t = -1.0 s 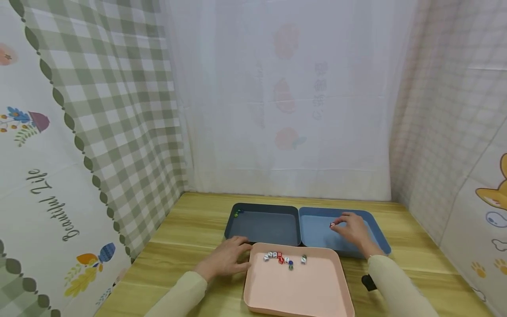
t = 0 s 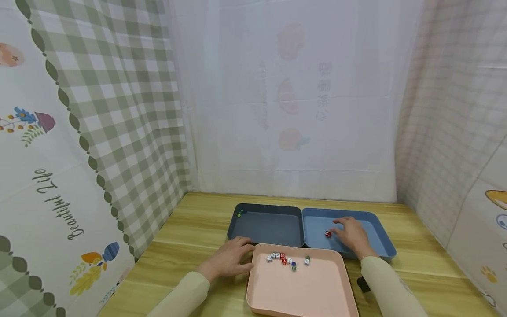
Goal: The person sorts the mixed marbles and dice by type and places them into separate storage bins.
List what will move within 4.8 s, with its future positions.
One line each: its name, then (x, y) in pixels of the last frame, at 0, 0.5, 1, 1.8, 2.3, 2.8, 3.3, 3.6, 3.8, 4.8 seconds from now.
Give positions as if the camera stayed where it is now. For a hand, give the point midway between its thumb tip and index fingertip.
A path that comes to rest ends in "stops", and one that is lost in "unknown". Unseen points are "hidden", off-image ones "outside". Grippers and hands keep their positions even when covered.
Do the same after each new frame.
white die: (269, 259) (269, 259) (269, 259) (269, 259) (269, 259) (269, 259) (269, 259) (268, 259) (267, 256) (274, 242)
right hand: (339, 229) (341, 231) (339, 228) (298, 223) (277, 248) (275, 259) (275, 263) (274, 262) (272, 260) (280, 246)

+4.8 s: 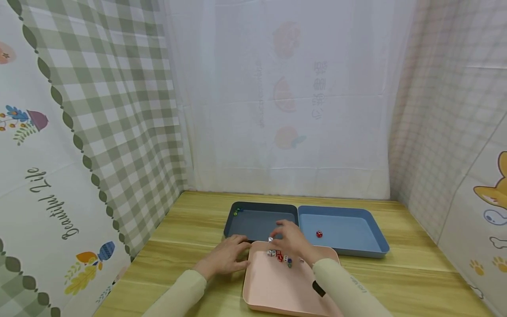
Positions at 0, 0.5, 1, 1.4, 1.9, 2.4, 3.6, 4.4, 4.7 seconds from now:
white die: (270, 240) (278, 231) (294, 221) (314, 218) (325, 220) (334, 226) (325, 234) stops
right hand: (276, 244) (283, 236) (300, 225) (320, 222) (332, 225) (341, 230) (335, 228) (314, 223) (302, 225)

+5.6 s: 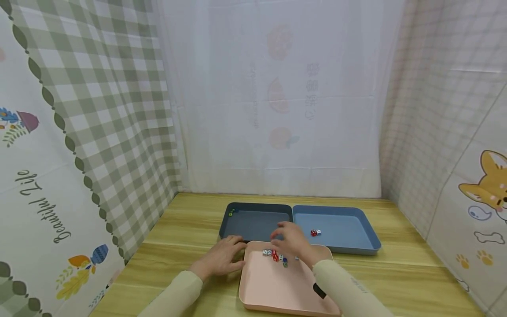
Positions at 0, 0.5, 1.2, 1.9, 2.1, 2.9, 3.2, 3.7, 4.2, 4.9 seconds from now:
white die: (265, 253) (265, 253) (263, 255) (263, 255) (263, 254) (271, 243) (276, 240) (282, 234) (292, 228) (318, 222)
right hand: (277, 243) (271, 255) (270, 257) (267, 258) (268, 257) (277, 248) (281, 245) (288, 240) (299, 232) (324, 226)

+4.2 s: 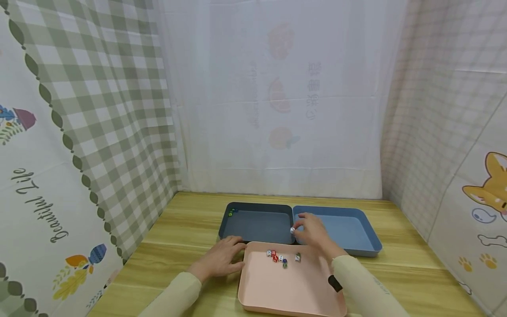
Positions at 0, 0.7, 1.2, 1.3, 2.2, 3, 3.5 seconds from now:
white die: (292, 229) (319, 223) (333, 228) (332, 228) (325, 233) stops
right hand: (299, 233) (325, 227) (340, 231) (339, 232) (334, 233) (331, 228) (324, 225)

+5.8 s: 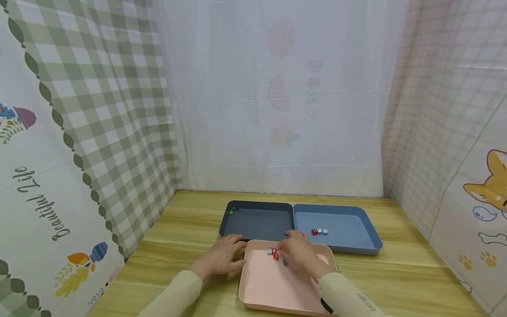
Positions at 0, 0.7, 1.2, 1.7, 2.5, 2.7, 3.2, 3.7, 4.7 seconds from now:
red die: (276, 257) (275, 256) (275, 257) (275, 256) (287, 240) (293, 235) (311, 225) (329, 222) (332, 227)
right hand: (284, 255) (281, 260) (281, 261) (281, 259) (293, 245) (299, 241) (318, 230) (337, 226) (339, 232)

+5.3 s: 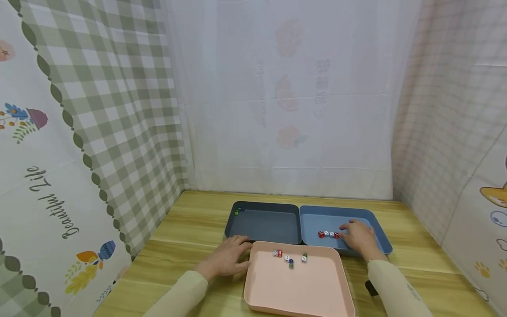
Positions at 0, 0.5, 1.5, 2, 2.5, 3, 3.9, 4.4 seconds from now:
right hand: (347, 235) (344, 235) (315, 218) (295, 233) (285, 248) (286, 256) (284, 263) (284, 261)

